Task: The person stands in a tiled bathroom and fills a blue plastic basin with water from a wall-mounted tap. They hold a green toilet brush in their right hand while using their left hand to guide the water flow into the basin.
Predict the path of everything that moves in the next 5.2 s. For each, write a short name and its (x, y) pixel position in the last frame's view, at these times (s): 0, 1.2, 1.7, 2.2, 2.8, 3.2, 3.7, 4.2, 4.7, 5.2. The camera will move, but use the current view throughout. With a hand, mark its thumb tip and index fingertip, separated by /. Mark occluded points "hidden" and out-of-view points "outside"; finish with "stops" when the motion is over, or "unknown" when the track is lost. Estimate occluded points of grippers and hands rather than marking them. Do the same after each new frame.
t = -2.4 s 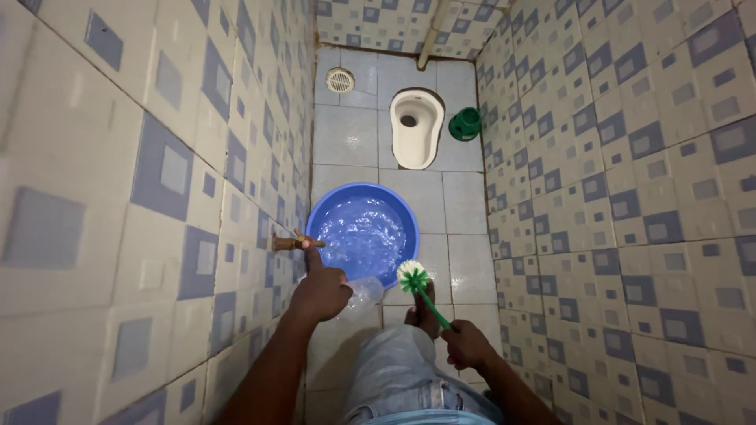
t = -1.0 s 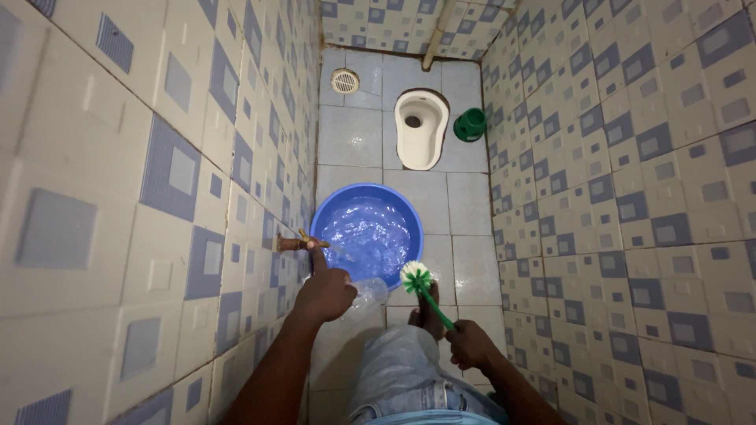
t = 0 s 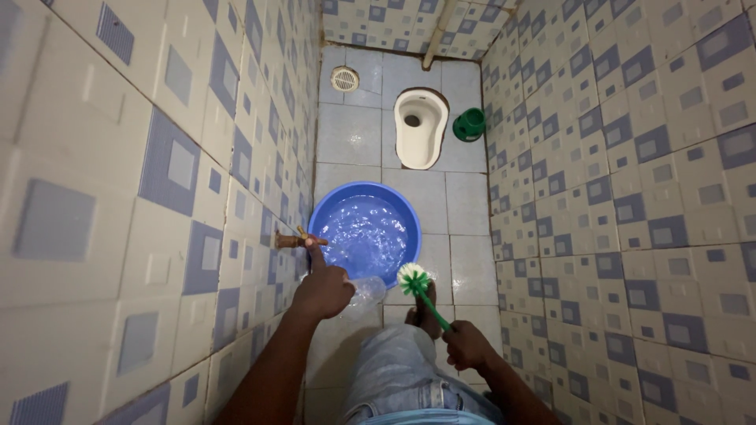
right hand: (442, 333)/(446, 342) (445, 333)/(437, 329) stops

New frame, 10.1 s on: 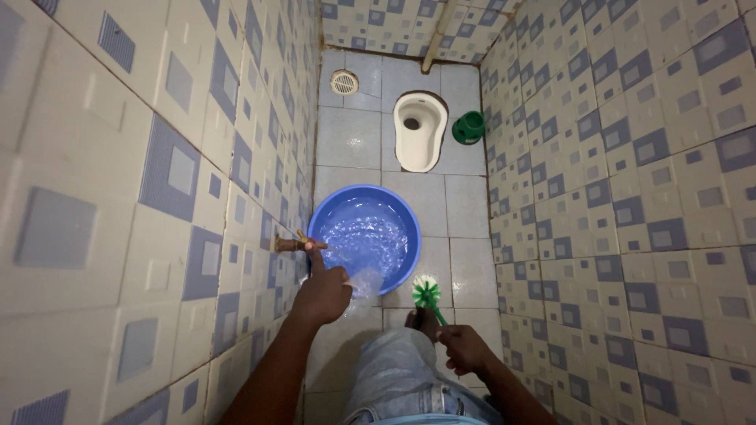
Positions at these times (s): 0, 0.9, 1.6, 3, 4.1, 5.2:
green toilet brush: (433, 306) (433, 305) (433, 304) (433, 306) (436, 304) (422, 242)
clear plastic mug: (364, 284) (364, 292) (365, 304) (365, 303) (367, 302) (374, 286)
left hand: (347, 287)/(345, 279) (347, 291)/(348, 284) (351, 299)/(342, 294) (349, 298)/(345, 296) (351, 296)/(346, 293) (357, 291)/(356, 283)
right hand: (440, 331)/(437, 338) (440, 331)/(436, 340) (439, 330)/(436, 341) (438, 332)/(434, 337) (443, 332)/(437, 338) (431, 305)/(425, 296)

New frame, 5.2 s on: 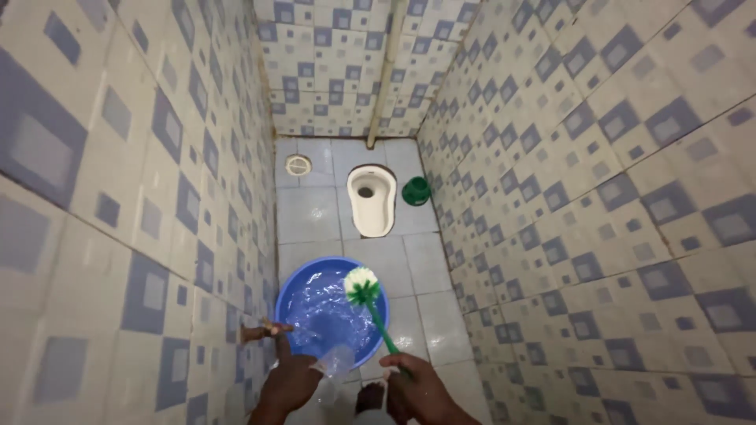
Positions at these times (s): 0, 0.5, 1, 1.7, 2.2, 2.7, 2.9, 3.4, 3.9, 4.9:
green toilet brush: (373, 312) (383, 316) (400, 315) (439, 334) (438, 372) (439, 383) (436, 385) (418, 349) (407, 364) (393, 327)
clear plastic mug: (335, 362) (329, 359) (328, 361) (329, 366) (328, 367) (326, 364) (328, 363) (328, 364) (329, 362) (311, 358)
left hand: (319, 371)/(317, 363) (313, 372)/(306, 367) (310, 384)/(310, 380) (315, 376)/(314, 361) (314, 374)/(311, 359) (317, 369)/(313, 365) (315, 373)/(314, 365) (317, 370)/(313, 369) (315, 369)/(314, 359) (306, 369)/(305, 363)
right hand: (390, 374)/(384, 365) (393, 384)/(392, 376) (426, 401)/(422, 392) (453, 399)/(448, 398) (455, 417)/outside (445, 422)/(445, 424) outside/(446, 424) (421, 405)/(420, 394) (429, 418)/(426, 410) (397, 364)/(396, 367)

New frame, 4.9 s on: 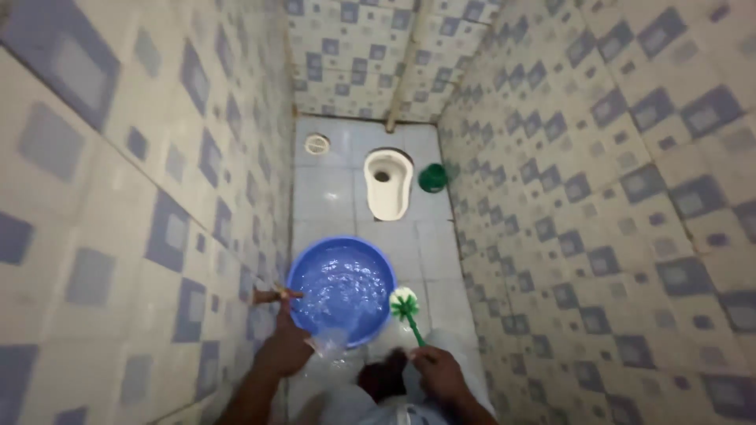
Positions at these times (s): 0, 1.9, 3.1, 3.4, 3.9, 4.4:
green toilet brush: (411, 320) (404, 338) (408, 350) (410, 347) (406, 344) (399, 346)
clear plastic mug: (330, 345) (342, 358) (334, 344) (339, 348) (342, 353) (337, 357)
right hand: (413, 356)/(412, 360) (415, 368)/(415, 368) (418, 371)/(418, 374) (415, 372)/(420, 379) (412, 367)/(415, 374) (409, 370)/(410, 377)

